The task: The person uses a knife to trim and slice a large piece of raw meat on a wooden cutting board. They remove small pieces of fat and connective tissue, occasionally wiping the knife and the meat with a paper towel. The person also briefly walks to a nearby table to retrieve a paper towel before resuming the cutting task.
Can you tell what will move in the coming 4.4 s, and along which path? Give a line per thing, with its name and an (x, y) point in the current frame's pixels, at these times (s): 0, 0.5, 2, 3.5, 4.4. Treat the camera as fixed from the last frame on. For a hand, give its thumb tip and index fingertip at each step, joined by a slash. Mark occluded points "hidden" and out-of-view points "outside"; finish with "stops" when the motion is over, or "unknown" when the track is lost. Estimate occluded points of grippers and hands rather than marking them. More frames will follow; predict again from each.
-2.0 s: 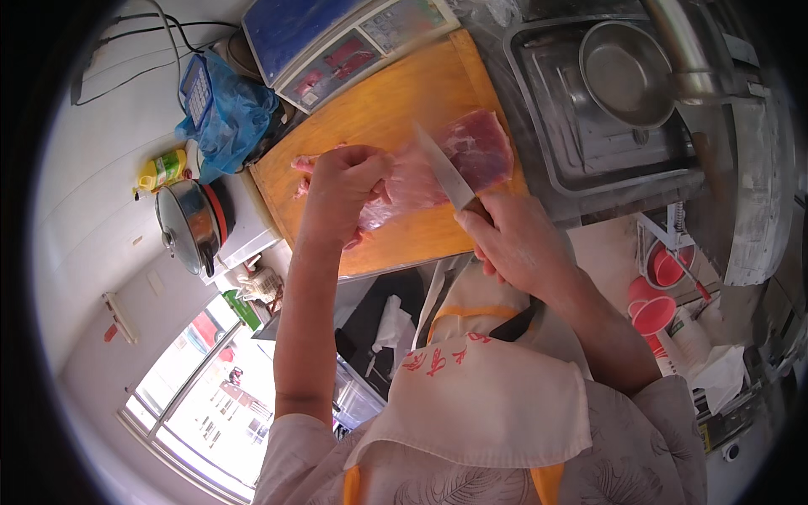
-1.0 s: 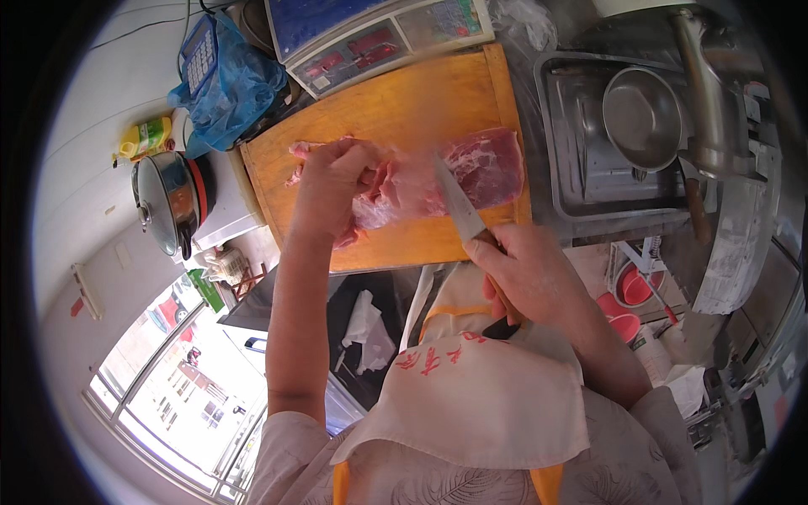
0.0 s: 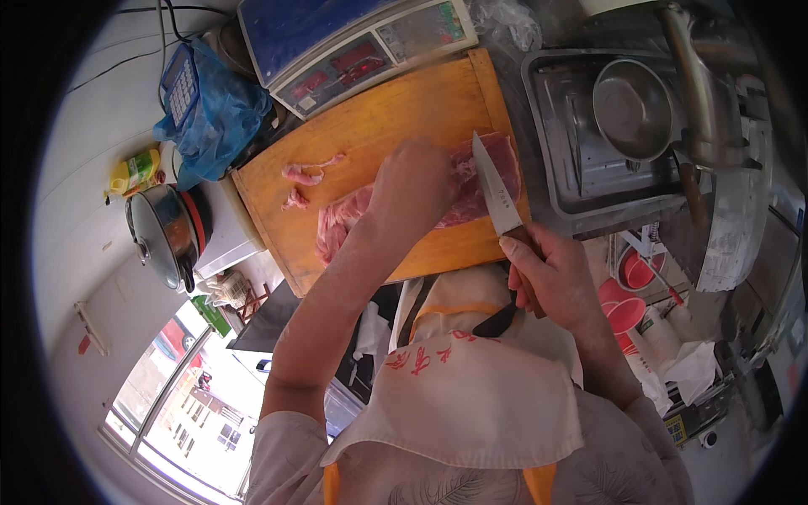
wooden-handled knife: (505, 217) (478, 226) (460, 211) (470, 230) (475, 234)
large piece of raw meat: (442, 196) (438, 192) (422, 198) (399, 204) (399, 204)
small trimmed scrap of fat: hidden hidden hidden (283, 183) (270, 173)
left hand: (440, 179)/(434, 171) (432, 177)/(435, 166) (413, 176)/(414, 175) (294, 183)/(293, 178) (276, 166)/(273, 160)
right hand: (508, 239)/(507, 256) (484, 249)/(491, 265) (463, 233)/(475, 248) (475, 254)/(482, 269) (477, 257)/(484, 272)

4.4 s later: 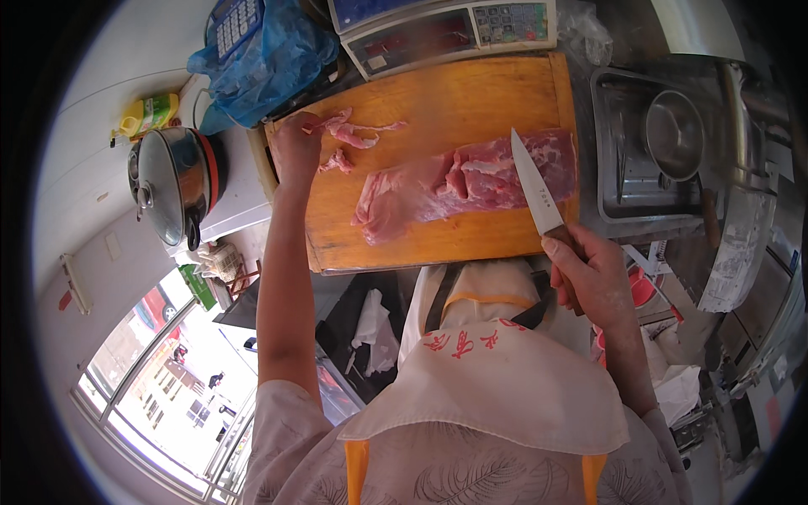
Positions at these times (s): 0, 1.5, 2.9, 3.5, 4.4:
wooden-handled knife: (548, 218) (561, 225) (517, 246) (536, 256) (507, 216)
large piece of raw meat: (463, 182) (491, 180) (494, 176) (493, 173) (478, 184)
left hand: (318, 124)/(316, 118) (482, 169)/(488, 158) (489, 178)/(483, 172) (486, 176)/(487, 167) (484, 162)/(471, 165)
right hand: (550, 240)/(549, 257) (562, 246)/(560, 261) (517, 269)/(513, 285) (534, 280)/(525, 296) (504, 228)/(493, 260)

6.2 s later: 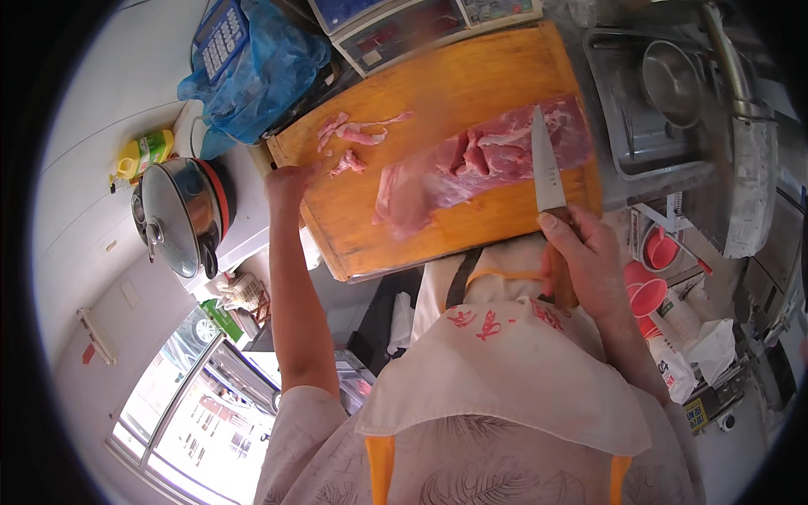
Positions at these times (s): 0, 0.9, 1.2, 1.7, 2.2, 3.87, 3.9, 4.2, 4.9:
wooden-handled knife: (550, 196) (626, 202) (632, 199) (630, 199) (593, 189) (559, 193) (559, 194) (557, 200) (588, 202)
large piece of raw meat: (480, 159) (512, 150) (534, 147) (521, 136) (551, 156) (545, 164) (545, 164) (536, 162) (560, 160)
left hand: (314, 169)/(305, 178) (571, 159)/(579, 146) (575, 152)/(583, 141) (556, 126)/(560, 121) (547, 143)/(547, 132) (533, 131)/(530, 125) (532, 132)/(528, 125) (520, 128)/(512, 127) (543, 142)/(545, 136)
right hand: (547, 215)/(540, 224) (624, 218)/(615, 230) (630, 217)/(622, 230) (629, 217)/(619, 228) (596, 209)/(588, 220) (565, 212)/(558, 215) (564, 216)/(558, 219) (566, 220)/(560, 224) (592, 222)/(581, 225)

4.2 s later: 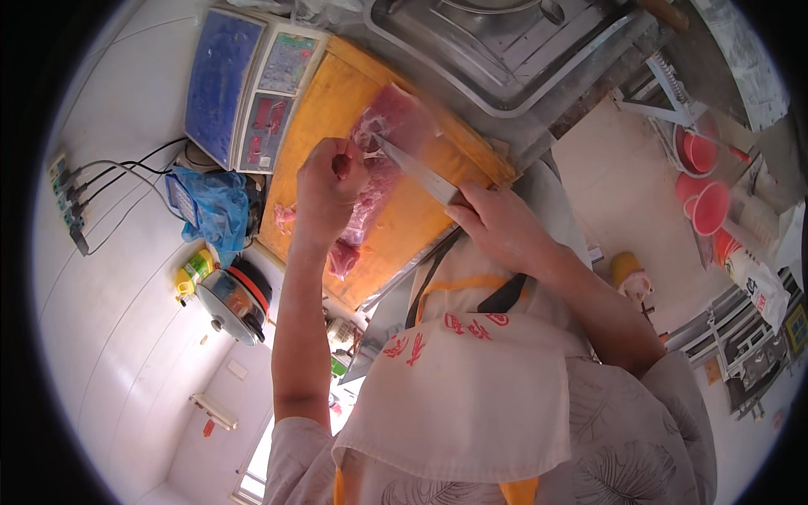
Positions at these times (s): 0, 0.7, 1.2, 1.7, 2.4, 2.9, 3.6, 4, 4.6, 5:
wooden-handled knife: (441, 189) (475, 173) (476, 174) (484, 169) (484, 171) (461, 179) (455, 177) (466, 167) stops
large piece of raw meat: (377, 178) (373, 174) (355, 165) (370, 145) (356, 163) (378, 144) (386, 153) (387, 159) (380, 171) (396, 151)
left hand: (356, 156)/(352, 158) (364, 161)/(365, 153) (404, 148)/(394, 143) (398, 158)/(390, 150) (417, 147)/(408, 141) (404, 158)/(398, 150) (383, 162)/(376, 152) (385, 144)/(379, 138) (375, 138)/(368, 132) (387, 134)/(382, 128)
right hand: (455, 206)/(466, 208) (484, 193)/(487, 198) (486, 197)/(489, 200) (495, 190)/(492, 186) (495, 192)/(492, 187) (473, 201)/(484, 212) (465, 197)/(462, 185) (472, 190)/(476, 199) stops

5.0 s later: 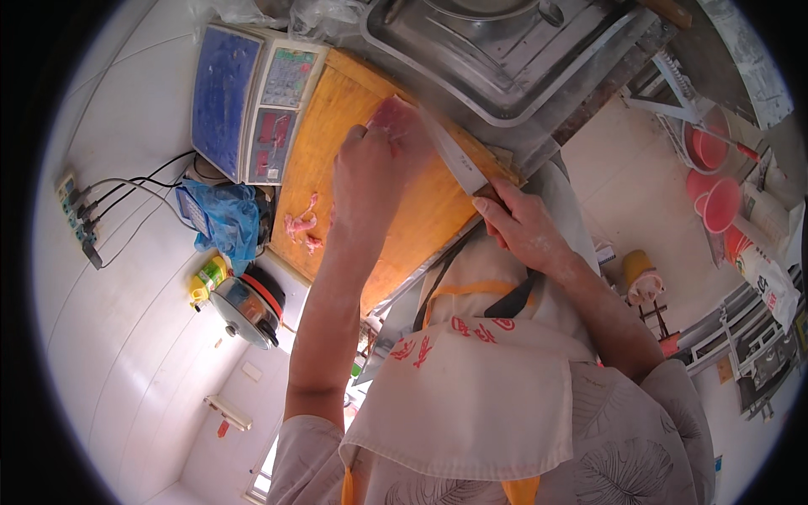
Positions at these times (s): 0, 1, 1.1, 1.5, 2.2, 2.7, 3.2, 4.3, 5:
wooden-handled knife: (471, 179) (463, 178) (464, 177) (463, 180) (464, 165) (464, 169) (457, 161) (424, 140) (457, 129)
large piece of raw meat: (399, 164) (374, 186) (374, 186) (377, 187) (374, 182) (380, 180) (378, 179) (379, 179) (384, 166)
left hand: (390, 147)/(385, 141) (346, 144)/(340, 135) (358, 145)/(352, 136) (369, 136)/(367, 132) (349, 132)/(348, 126) (363, 160)/(361, 155) (362, 165)/(360, 157) (366, 165)/(363, 157) (395, 134)/(381, 132)
right hand: (480, 201)/(486, 208) (470, 202)/(474, 202) (471, 200)/(474, 201) (472, 201)/(472, 204) (480, 188)/(480, 160) (485, 201)/(487, 166) (477, 189)/(483, 157) (442, 170)/(451, 140) (471, 157)/(485, 134)

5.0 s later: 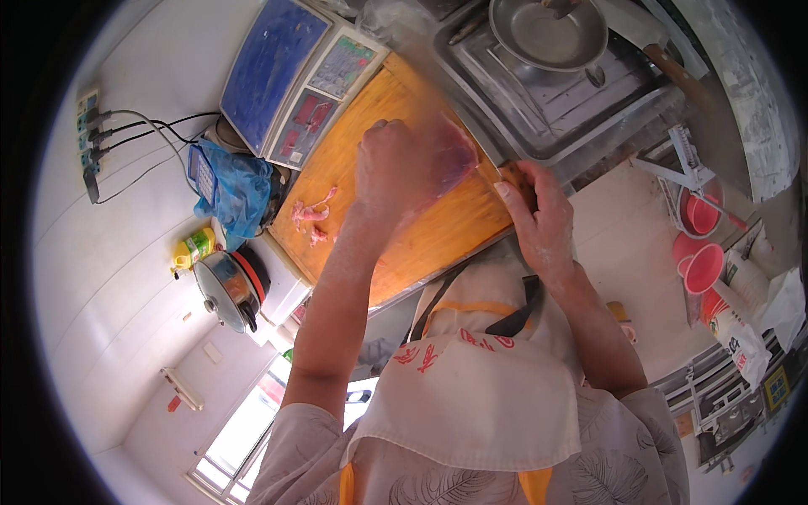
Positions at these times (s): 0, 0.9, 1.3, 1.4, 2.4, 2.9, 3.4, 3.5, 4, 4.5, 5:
wooden-handled knife: (495, 159) (455, 177) (461, 187) (461, 186) (457, 194) (460, 187) (461, 194) (462, 192) (452, 185) (452, 190) (485, 186)
large piece of raw meat: (422, 177) (410, 189) (408, 188) (407, 188) (402, 191) (403, 190) (415, 187) (414, 187) (404, 190) (400, 192) (382, 200)
left hand: (440, 149)/(426, 144) (397, 149)/(396, 156) (392, 152)/(396, 155) (392, 153)/(396, 157) (374, 166)/(379, 166) (390, 168)/(387, 166) (413, 158)/(404, 156) (410, 158)/(401, 160) (393, 159)/(395, 165) (375, 165)/(379, 168) (282, 220)/(290, 212)
right hand: (503, 187)/(518, 169) (478, 184)/(481, 215) (480, 188)/(489, 222) (483, 189)/(491, 223) (481, 197)/(498, 236) (482, 190)/(496, 226) (479, 200)/(489, 223) (480, 198)/(489, 223) (474, 190)/(487, 221) (470, 196)/(488, 227) (510, 191)/(510, 221)

